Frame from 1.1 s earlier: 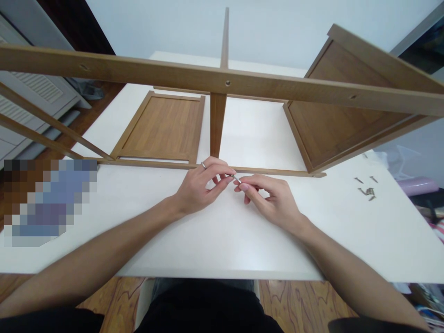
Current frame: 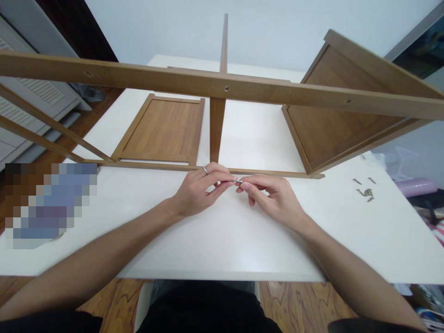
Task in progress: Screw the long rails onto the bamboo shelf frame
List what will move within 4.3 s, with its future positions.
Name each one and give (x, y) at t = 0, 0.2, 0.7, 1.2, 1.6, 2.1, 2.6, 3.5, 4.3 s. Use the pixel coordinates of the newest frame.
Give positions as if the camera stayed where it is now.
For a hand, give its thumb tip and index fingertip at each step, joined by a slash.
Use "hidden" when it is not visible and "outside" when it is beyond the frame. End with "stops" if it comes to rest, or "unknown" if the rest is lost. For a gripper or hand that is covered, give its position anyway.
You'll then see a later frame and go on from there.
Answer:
silver hex key: (239, 183) (239, 182) (238, 192) (235, 171) (226, 110) (274, 89) (247, 103) (165, 216) hidden
brass-colored screw: (231, 182) (232, 181) (229, 169) (226, 148) (220, 114) (238, 71) (189, 172) hidden hidden
left hand: (230, 182)/(234, 180) (232, 183)/(235, 181) (231, 185)/(239, 183) (227, 177)/(239, 171) (217, 111)/(228, 109) (231, 39)/(243, 95) (229, 87)/(241, 104) (166, 212)/(174, 206) unknown
right hand: (241, 185)/(235, 190) (240, 186)/(235, 191) (239, 197)/(234, 187) (237, 184)/(233, 175) (232, 128)/(230, 139) (253, 83)/(248, 95) (240, 108)/(232, 111) (234, 161)/(237, 177) unknown

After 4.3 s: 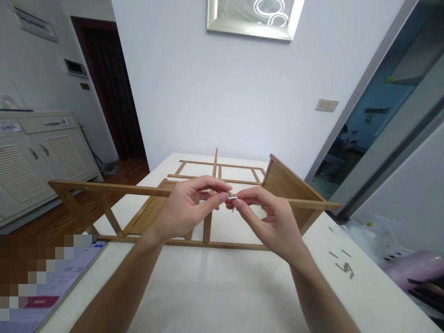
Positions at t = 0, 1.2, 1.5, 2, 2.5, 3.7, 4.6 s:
silver hex key: (232, 198) (226, 205) (224, 207) (216, 214) (213, 207) stops
brass-colored screw: (228, 195) hidden hidden (211, 201) (209, 203) (211, 200) (209, 195)
left hand: (228, 192)/(231, 191) (221, 197)/(226, 196) (212, 195)/(225, 195) (208, 199)/(212, 202) (209, 200)/(211, 203) (209, 198)/(216, 194) (210, 198)/(216, 190)
right hand: (234, 203)/(233, 201) (226, 202)/(225, 199) (223, 200)/(218, 193) (213, 210)/(216, 206) (207, 212)/(214, 209) (211, 205)/(210, 205) (221, 212)/(210, 199)

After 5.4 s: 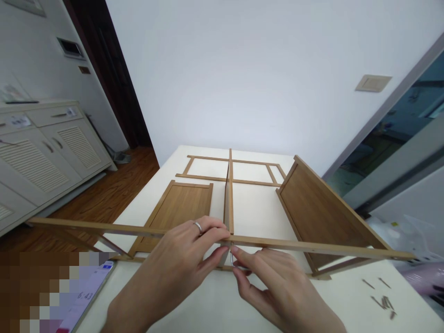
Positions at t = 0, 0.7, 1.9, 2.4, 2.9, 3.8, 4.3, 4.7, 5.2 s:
silver hex key: (232, 258) (233, 260) hidden hidden (232, 257) (229, 249) (227, 258) (225, 259) (229, 249)
left hand: (222, 244)/(230, 238) (221, 245)/(230, 240) (207, 246)/(224, 247) (211, 243)/(226, 245) (222, 233)/(236, 218) (223, 240)/(237, 220) (220, 238)/(235, 220) (222, 240)/(233, 219) (222, 240)/(236, 228)

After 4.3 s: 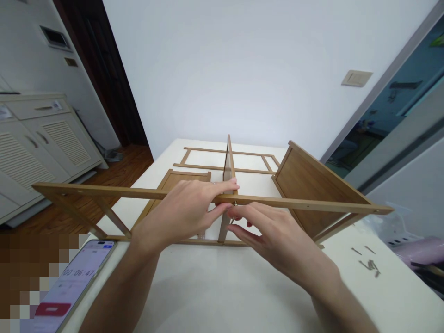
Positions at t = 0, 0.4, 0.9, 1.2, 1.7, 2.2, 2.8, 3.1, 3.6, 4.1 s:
silver hex key: (233, 216) (231, 215) (235, 207) (229, 207) (221, 207) (229, 208) (241, 209) (240, 211) (242, 214) hidden
right hand: (231, 229)/(230, 222) (229, 221)/(234, 223) (234, 213)/(231, 221) (231, 214)/(228, 220) (234, 215)/(231, 224) (239, 212)/(220, 197) (248, 208)/(243, 202) (250, 209)/(246, 207) (252, 217)/(256, 212) unknown

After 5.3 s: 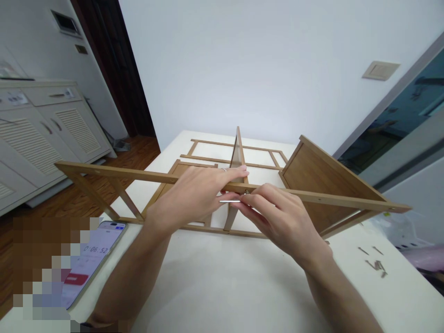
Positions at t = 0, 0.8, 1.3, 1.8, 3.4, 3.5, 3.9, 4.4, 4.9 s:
silver hex key: (230, 202) (253, 190) (257, 194) (255, 203) hidden (238, 209) (232, 202) (233, 192) (242, 189)
right hand: (239, 201)/(246, 207) (257, 197)/(248, 173) (271, 191)/(264, 186) (267, 206)/(268, 212) unknown

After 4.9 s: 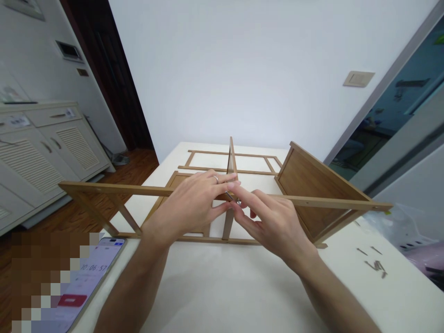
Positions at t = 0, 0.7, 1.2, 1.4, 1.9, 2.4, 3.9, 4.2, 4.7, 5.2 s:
silver hex key: (232, 199) (241, 202) (242, 202) (246, 197) (244, 198) (245, 196) (259, 202) (255, 203) (251, 204) (248, 199)
brass-colored screw: hidden hidden (238, 200) (238, 199) (237, 198) (238, 197) (251, 193) stops
left hand: (232, 202)/(239, 185) (230, 203)/(235, 178) (228, 202)/(237, 181) (228, 201)/(237, 182) (227, 199)/(237, 179) (225, 199)/(236, 177) (239, 195)/(248, 173) (240, 194)/(248, 173) (238, 193)/(248, 174) (235, 194)/(248, 178)
right hand: (241, 201)/(228, 187) (246, 204)/(234, 193) (253, 201)/(239, 188) (250, 202)/(242, 186) (254, 201)/(246, 192) (252, 201)/(245, 185) (272, 207)/(271, 215) (261, 212)/(264, 216) (251, 216)/(244, 219) (248, 205)/(243, 213)

